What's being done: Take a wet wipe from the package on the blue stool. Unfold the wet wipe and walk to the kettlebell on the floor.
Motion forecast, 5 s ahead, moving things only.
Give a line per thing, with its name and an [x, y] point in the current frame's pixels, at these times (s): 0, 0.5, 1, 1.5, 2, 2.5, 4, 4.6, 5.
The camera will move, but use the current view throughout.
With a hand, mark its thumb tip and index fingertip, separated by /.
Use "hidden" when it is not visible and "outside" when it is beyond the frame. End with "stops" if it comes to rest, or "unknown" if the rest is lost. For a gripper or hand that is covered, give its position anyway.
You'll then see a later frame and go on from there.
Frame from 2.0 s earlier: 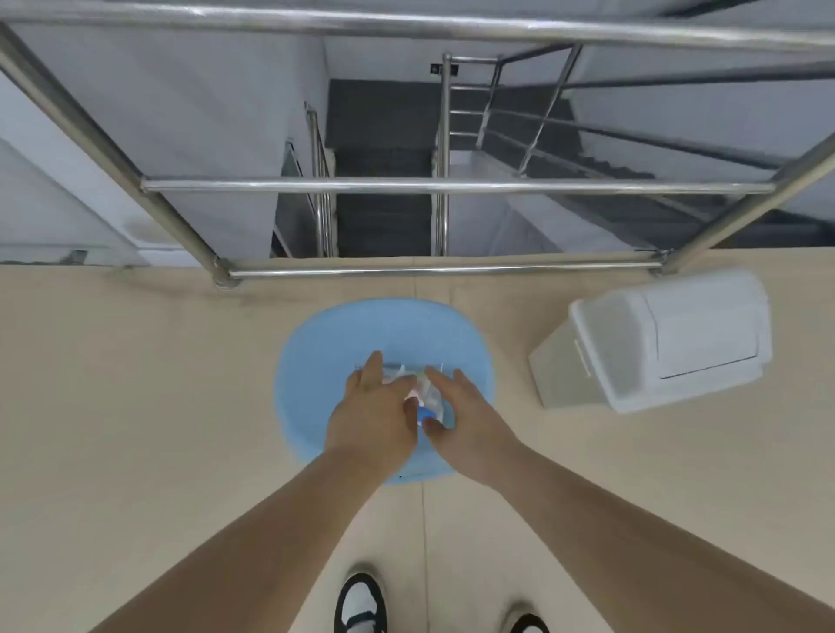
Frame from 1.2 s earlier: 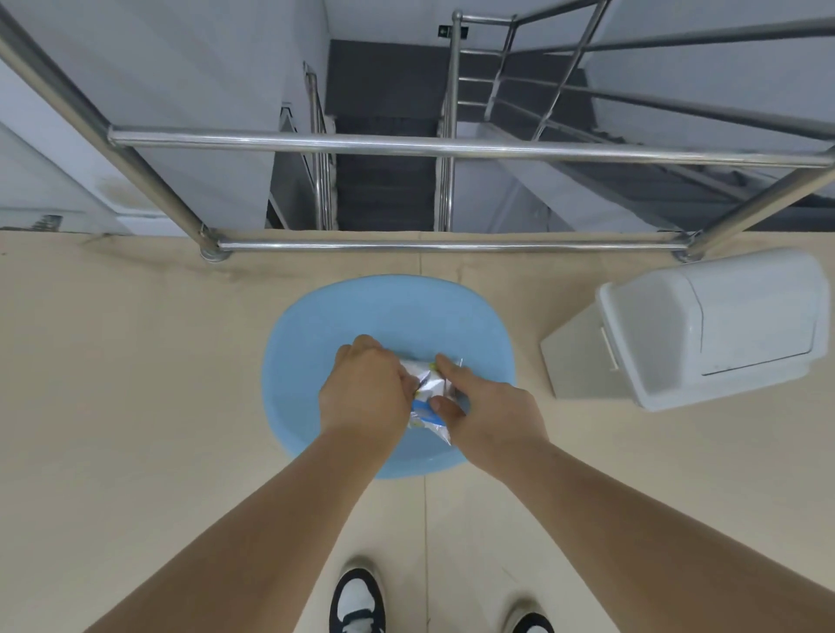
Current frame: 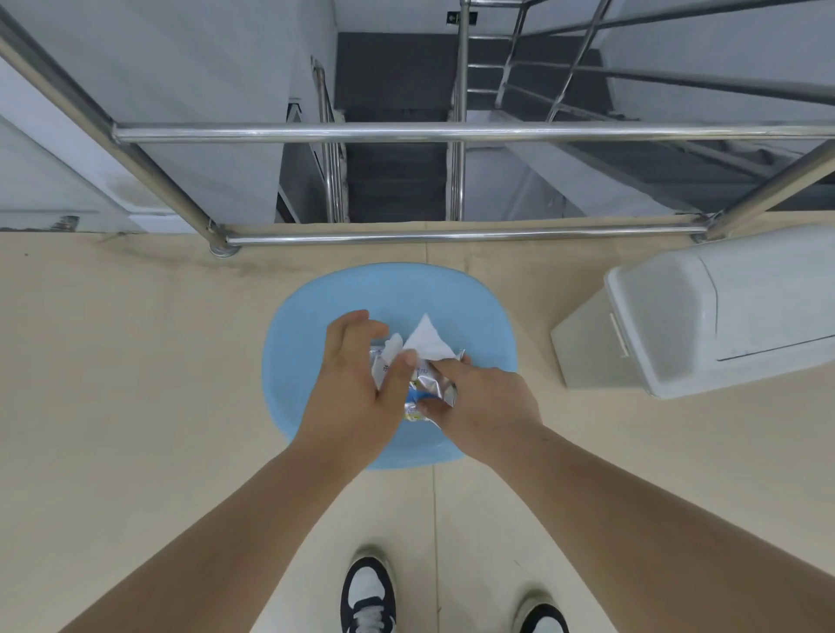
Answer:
white wet wipe: [425, 341] [435, 334] [426, 374] [393, 353] [393, 379] hidden hidden hidden hidden
silver and blue wet wipe package: [417, 381] [434, 388] [440, 396] [420, 393] [430, 390] hidden hidden hidden hidden
left hand: [402, 357]/[389, 335] [423, 336]/[424, 338] [422, 383]/[418, 341] [405, 351]/[386, 388] [372, 308]/[370, 365] unknown
right hand: [422, 394]/[428, 368] [420, 394]/[422, 356] [418, 395]/[440, 389] [415, 399]/[422, 364] [423, 427]/[451, 340] unknown

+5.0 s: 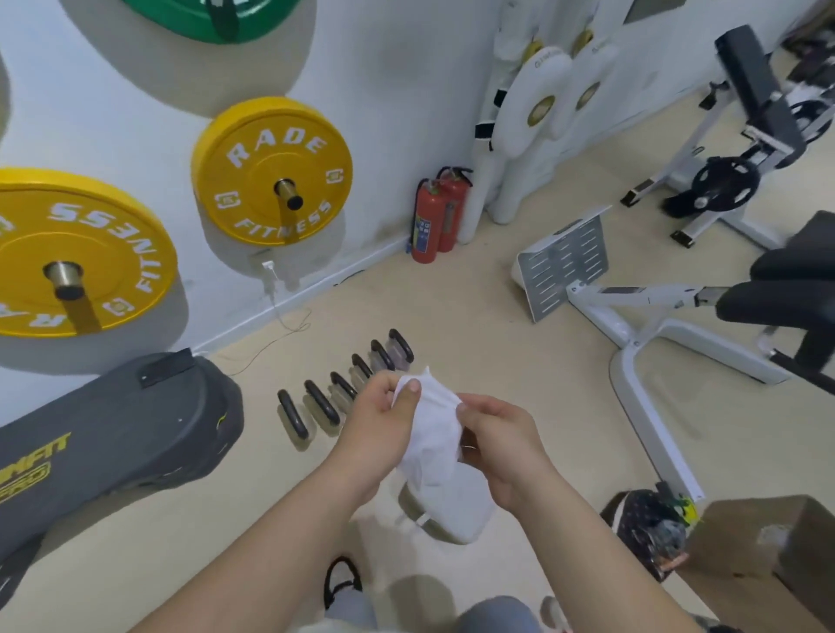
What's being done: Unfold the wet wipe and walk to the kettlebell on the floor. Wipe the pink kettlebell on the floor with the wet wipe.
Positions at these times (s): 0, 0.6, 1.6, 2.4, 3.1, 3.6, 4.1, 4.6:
white wet wipe: [429, 428] [451, 273] [396, 306] [414, 339] [430, 341] [418, 341] [391, 330] [395, 325]
left hand: [412, 380]/[420, 391] [453, 250]/[446, 267] [400, 302]/[395, 307] [409, 326]/[405, 332] [421, 349]/[423, 339] [403, 355]/[409, 355] [402, 349]/[408, 347] [406, 359]/[408, 354]
right hand: [462, 420]/[445, 410] [450, 262]/[452, 275] [401, 299]/[394, 305] [418, 312]/[425, 324] [432, 330]/[428, 338] [415, 327]/[409, 335] [397, 334]/[391, 332] [398, 325]/[391, 336]

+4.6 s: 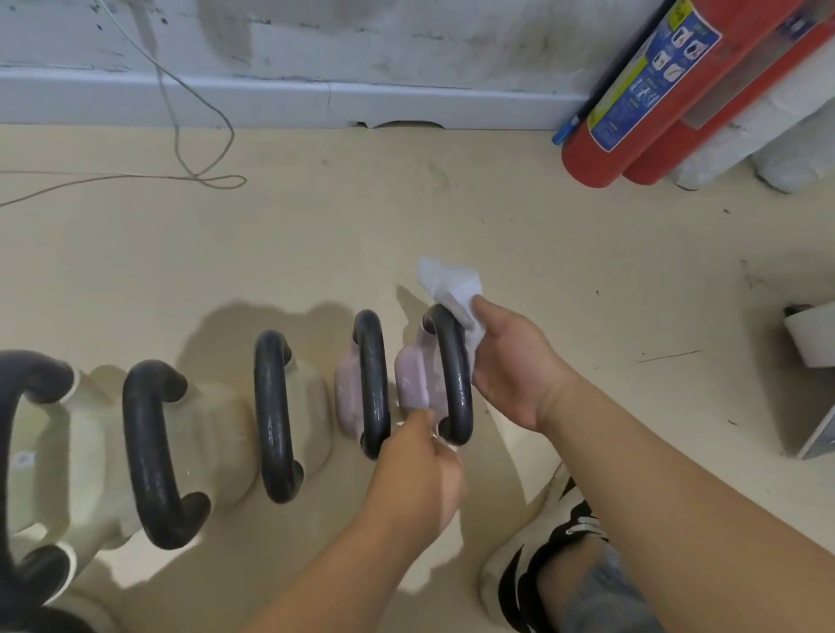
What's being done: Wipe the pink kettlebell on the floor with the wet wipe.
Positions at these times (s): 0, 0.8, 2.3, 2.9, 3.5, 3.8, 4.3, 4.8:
white wet wipe: [458, 298] [446, 367] [416, 327] [475, 330] [460, 334] [434, 314] [478, 292] [540, 290]
pink kettlebell with black handle: [433, 376] [424, 373] [409, 392] [444, 376] [474, 362] [481, 324] [531, 296] [563, 302]
left hand: [441, 443]/[454, 424] [436, 440]/[449, 429] [454, 450]/[477, 439] [441, 432]/[464, 424] [467, 419]/[475, 418] [467, 385]/[488, 386] [483, 347]/[494, 336] [509, 362]/[506, 320]
right hand: [471, 306]/[430, 325] [447, 340]/[421, 355] [440, 363]/[415, 301] [470, 362]/[490, 320] [495, 379]/[476, 312] [447, 321]/[434, 300] [484, 289]/[470, 287] [553, 279]/[532, 276]

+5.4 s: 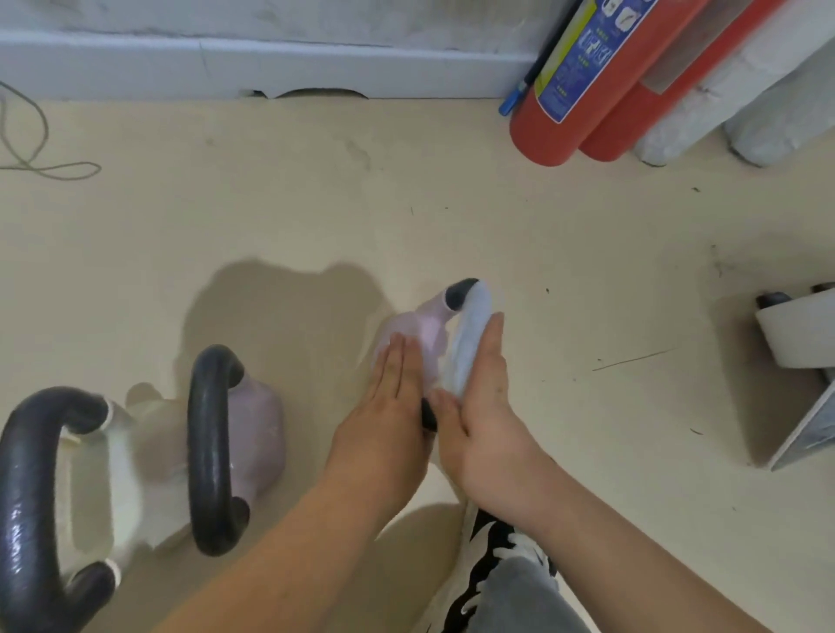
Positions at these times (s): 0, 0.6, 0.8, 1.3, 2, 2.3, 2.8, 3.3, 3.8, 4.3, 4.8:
white wet wipe: [466, 339] [453, 301] [489, 309] [460, 295] [502, 303] [443, 292] [516, 337] [442, 277] [476, 304] [460, 292] [518, 350]
pink kettlebell with black handle: [432, 345] [436, 361] [466, 358] [467, 356] [463, 332] [458, 349] [457, 334] [453, 347] [445, 342] [447, 347] [467, 336]
left hand: [426, 402]/[401, 333] [411, 405]/[389, 317] [452, 355]/[439, 293] [458, 344]/[436, 306] [459, 330]/[420, 298] [464, 337]/[437, 307] [458, 331]/[422, 295] [452, 338]/[422, 304] [450, 338]/[408, 304] [447, 341]/[418, 301] [463, 321]/[414, 289]
right hand: [434, 388]/[494, 309] [464, 295]/[453, 277] [500, 302]/[486, 285] [456, 278]/[441, 282] [504, 308]/[506, 312] [465, 288]/[446, 281] [517, 345]/[517, 343] [451, 281]/[448, 276] [486, 319]/[488, 310] [472, 292]/[467, 296] [502, 357]/[500, 354]

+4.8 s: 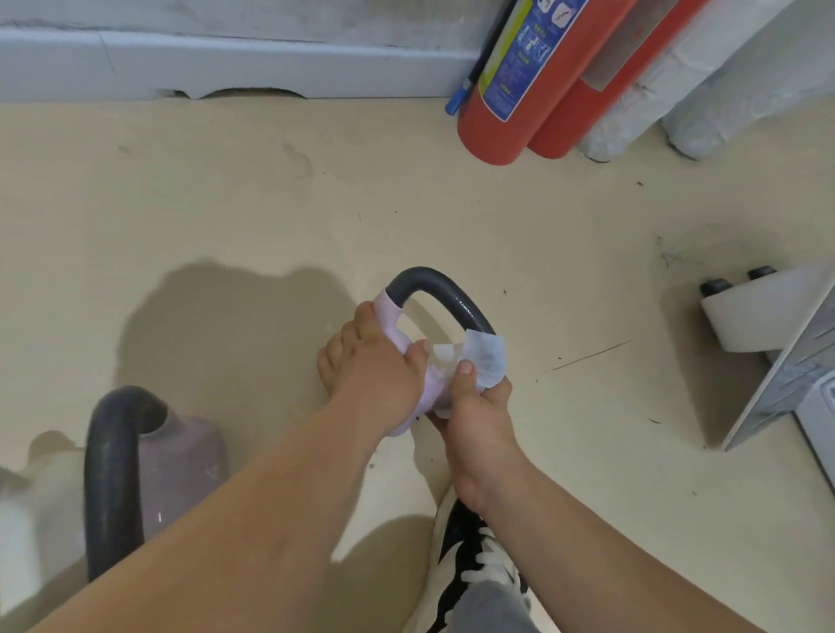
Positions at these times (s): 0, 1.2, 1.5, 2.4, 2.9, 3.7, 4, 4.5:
white wet wipe: [476, 359] [418, 325] [448, 350] [461, 372] [387, 312] [416, 305] [419, 305] [273, 350]
pink kettlebell with black handle: [423, 347] [404, 362] [403, 360] [411, 362] [406, 379] [407, 347] [406, 343] [433, 327]
left hand: [417, 332]/[364, 301] [397, 350]/[357, 312] [399, 348]/[352, 311] [403, 346]/[363, 307] [403, 358]/[355, 313] [407, 369]/[417, 345] [401, 386]/[384, 352] [376, 494]/[378, 471]
right hand: [459, 367]/[458, 364] [436, 312]/[431, 339] [451, 364]/[450, 339] [455, 392]/[465, 351] [386, 311]/[386, 302] [425, 304]/[419, 323] [437, 298]/[417, 310] [300, 307]/[315, 385]

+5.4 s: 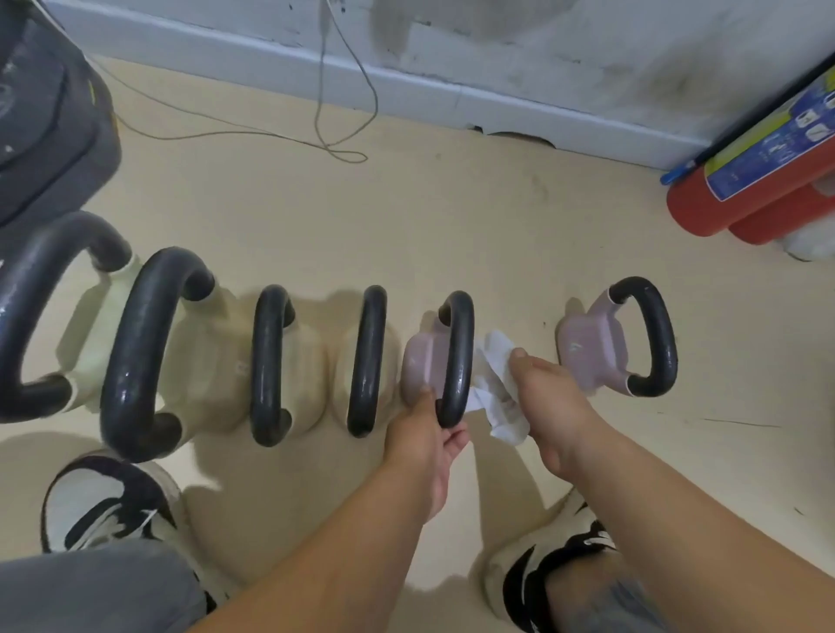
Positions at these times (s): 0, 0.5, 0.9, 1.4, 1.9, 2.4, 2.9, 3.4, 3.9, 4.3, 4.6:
white wet wipe: [500, 389] [529, 363] [549, 366] [557, 362] [513, 368] [490, 346] [461, 328] [446, 321] [435, 288] [458, 344] [410, 298]
pink kettlebell with black handle: [437, 362] [460, 373] [479, 354] [483, 350] [453, 360] [447, 362] [435, 354] [428, 354] [439, 364] [433, 354] [450, 380]
left hand: [429, 386]/[449, 398] [495, 392]/[504, 396] [512, 377]/[520, 380] [508, 378]/[516, 381] [480, 414]/[496, 401] [471, 389]/[488, 395] [464, 401]/[485, 398] [452, 395]/[476, 384] [451, 430]/[467, 427] [439, 395]/[457, 404] [445, 358]/[446, 335]
right hand: [515, 355]/[491, 377] [549, 333]/[524, 350] [558, 335]/[530, 345] [565, 335]/[538, 332] [518, 339]/[485, 344] [509, 331]/[477, 336] [455, 349]/[450, 325] [439, 380]/[439, 335] [460, 289]/[451, 295] [458, 382]/[459, 362] [432, 301]/[433, 305]

